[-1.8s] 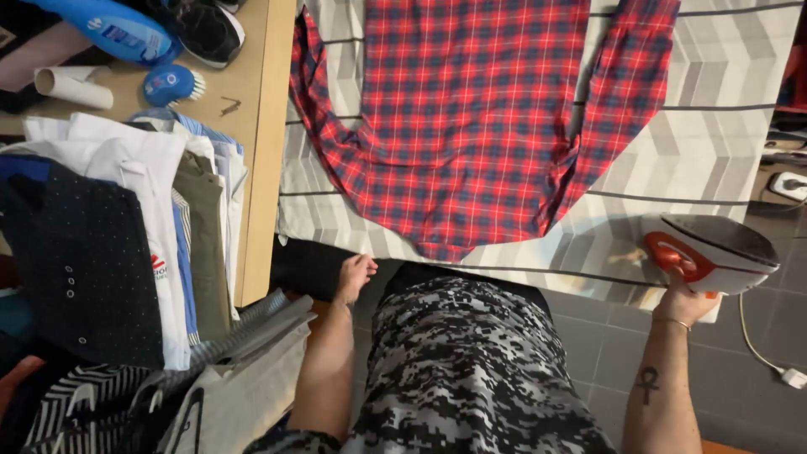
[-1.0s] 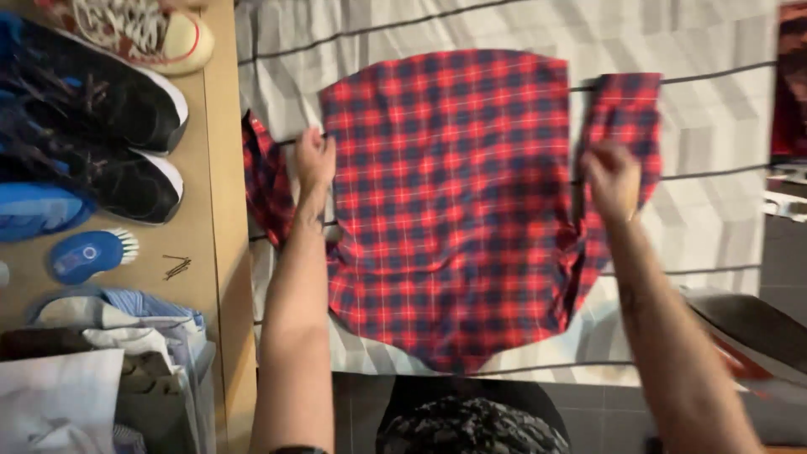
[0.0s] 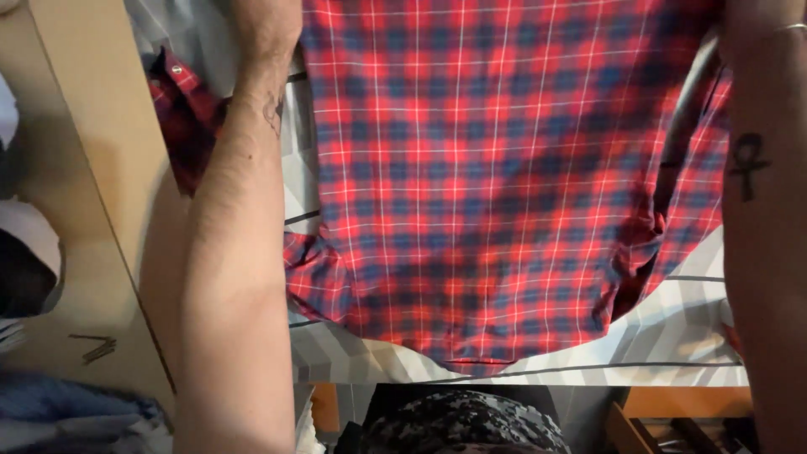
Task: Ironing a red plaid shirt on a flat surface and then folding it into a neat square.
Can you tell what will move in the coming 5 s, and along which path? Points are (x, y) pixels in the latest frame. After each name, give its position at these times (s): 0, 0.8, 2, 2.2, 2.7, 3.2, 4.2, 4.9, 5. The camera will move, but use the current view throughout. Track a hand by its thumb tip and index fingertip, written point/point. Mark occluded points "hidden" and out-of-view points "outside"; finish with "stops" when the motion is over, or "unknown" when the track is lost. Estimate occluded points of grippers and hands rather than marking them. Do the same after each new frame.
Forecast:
red plaid shirt: (492, 132) (492, 156) (527, 214) (519, 209) (494, 201) (459, 180) (465, 221) (446, 289) (437, 280)
left hand: outside (556, 204)/(574, 197) (670, 117)/(689, 67) (641, 69)/(655, 57) (541, 39)/(569, 24) (516, 25)/(520, 18) (563, 419)/(574, 413) (514, 416)/(531, 329) (507, 401)/(526, 324)

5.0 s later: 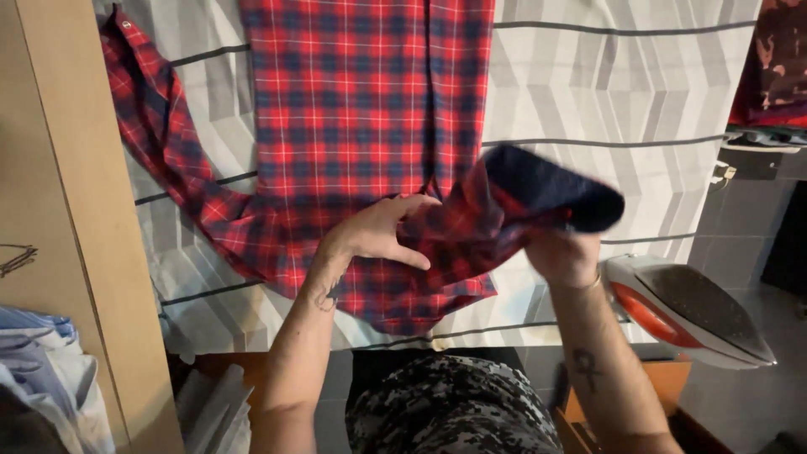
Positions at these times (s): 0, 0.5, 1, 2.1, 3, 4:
red plaid shirt: (366, 126) (364, 117) (360, 113) (369, 103) (375, 105) (365, 126)
left hand: (430, 272)/(444, 214) (400, 207)/(380, 195) (394, 167)/(376, 147) (448, 115)/(464, 92) (458, 177)/(461, 146) (486, 161)/(500, 125)
right hand: (549, 220)/(550, 195) (488, 41)/(473, 37) (470, 45)/(481, 37) (484, 156)/(502, 128) (469, 242)/(475, 222) (442, 261)/(453, 225)

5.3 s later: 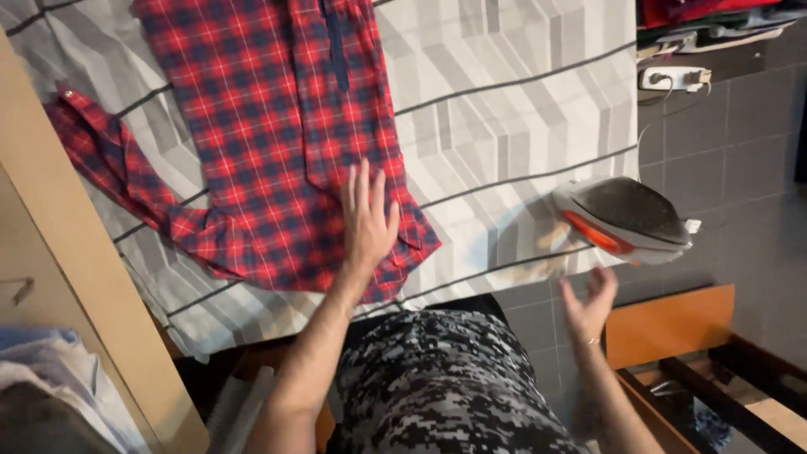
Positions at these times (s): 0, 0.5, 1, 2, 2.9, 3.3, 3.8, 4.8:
orange and white steam iron: (624, 222) (606, 218) (395, 208) (374, 202) (386, 199) (347, 162) (358, 158) (369, 82)
left hand: (396, 200)/(383, 171) (404, 288)/(405, 257) (394, 296)/(400, 270) (389, 304)/(401, 277) (375, 274)/(378, 257) (352, 230)/(351, 206) (348, 230)/(350, 205) (346, 232)/(343, 208)
right hand: (558, 281)/(595, 265) (600, 239)/(620, 237) (392, 220)/(402, 180) (374, 208)/(379, 171) (387, 205)/(391, 167) (338, 165)/(344, 130) (354, 165)/(354, 128) (361, 70)/(388, 46)

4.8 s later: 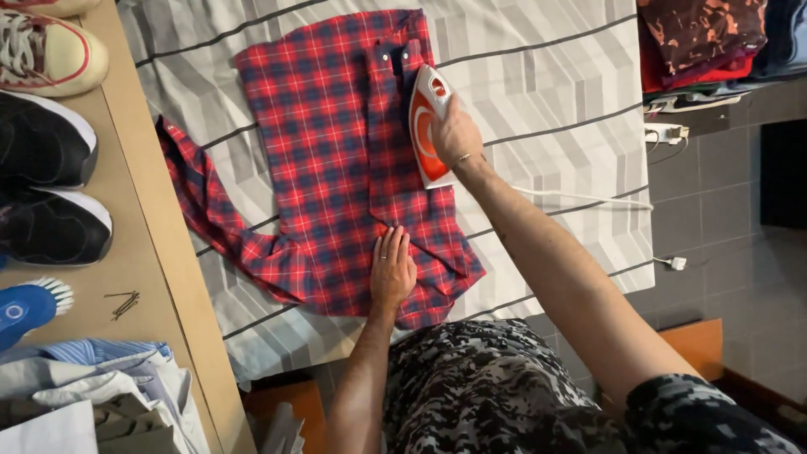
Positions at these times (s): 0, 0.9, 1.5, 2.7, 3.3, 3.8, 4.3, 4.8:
orange and white steam iron: (432, 126) (441, 179) (391, 152) (420, 177) (418, 210) (445, 189) (457, 140) (438, 129)
left hand: (408, 256)/(408, 234) (408, 254)/(412, 236) (406, 254)/(408, 235) (406, 252)/(407, 236) (368, 238)/(364, 218) (392, 236)/(390, 214) stops
right hand: (431, 116)/(452, 98) (441, 176)/(458, 153) (389, 149)/(406, 128) (430, 185)/(435, 151) (424, 225)/(423, 190) (446, 184)/(466, 163) (460, 138)/(480, 115) (441, 129)/(456, 99)

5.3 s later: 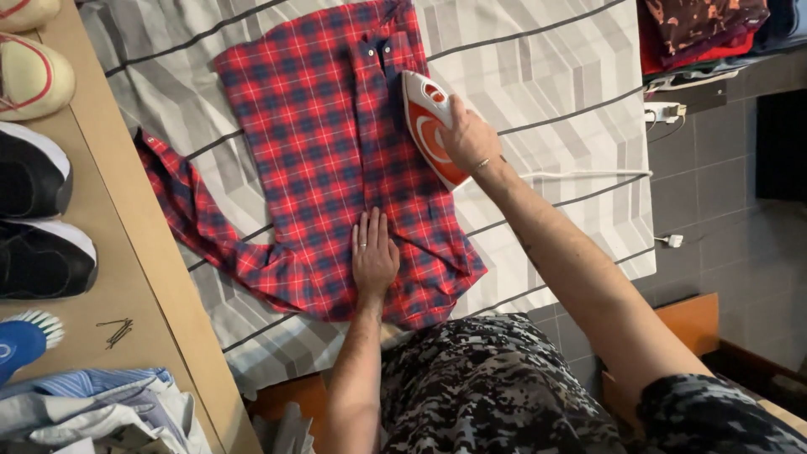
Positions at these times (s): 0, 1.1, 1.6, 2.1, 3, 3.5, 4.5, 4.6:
orange and white steam iron: (434, 129) (425, 76) (437, 44) (478, 149) (450, 226) (453, 220) (461, 205) (461, 200)
right hand: (438, 131)/(452, 100) (435, 68)/(443, 54) (447, 37)/(460, 19) (486, 148)/(501, 119) (453, 234)/(465, 200) (455, 226)/(472, 198) (438, 197)/(453, 188) (439, 194)/(457, 179)

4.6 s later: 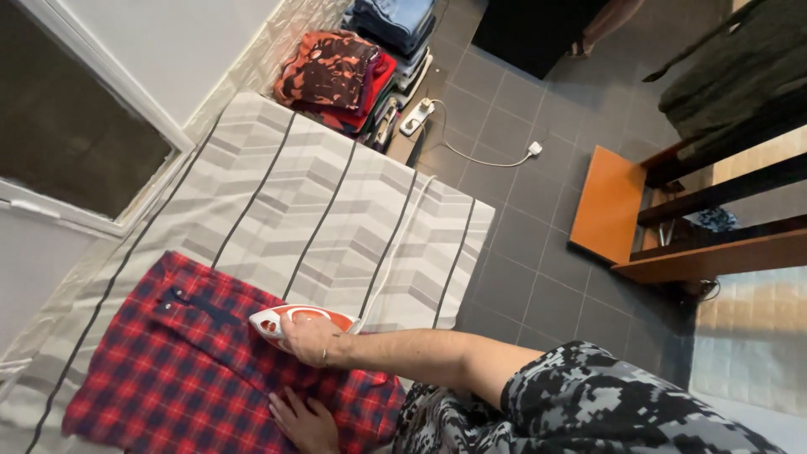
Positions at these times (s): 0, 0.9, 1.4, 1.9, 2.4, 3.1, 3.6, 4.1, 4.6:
orange and white steam iron: (299, 327) (293, 299) (268, 359) (230, 347) (224, 357) (312, 335) (401, 269) (408, 210) (382, 210)
left hand: (308, 401)/(285, 390) (299, 406)/(274, 396) (345, 394)/(329, 377) (353, 408)/(334, 394) (349, 409)/(332, 394) (315, 418)/(313, 407) (288, 337)/(262, 327) (295, 327)/(263, 320) (309, 330)/(285, 316)
right hand: (275, 342)/(284, 317) (291, 298)/(284, 272) (262, 356)/(252, 333) (225, 344)/(224, 320) (218, 360)/(209, 333) (335, 342)/(313, 311) (417, 268)/(420, 257) (430, 220)/(426, 212) (399, 216)/(398, 213)

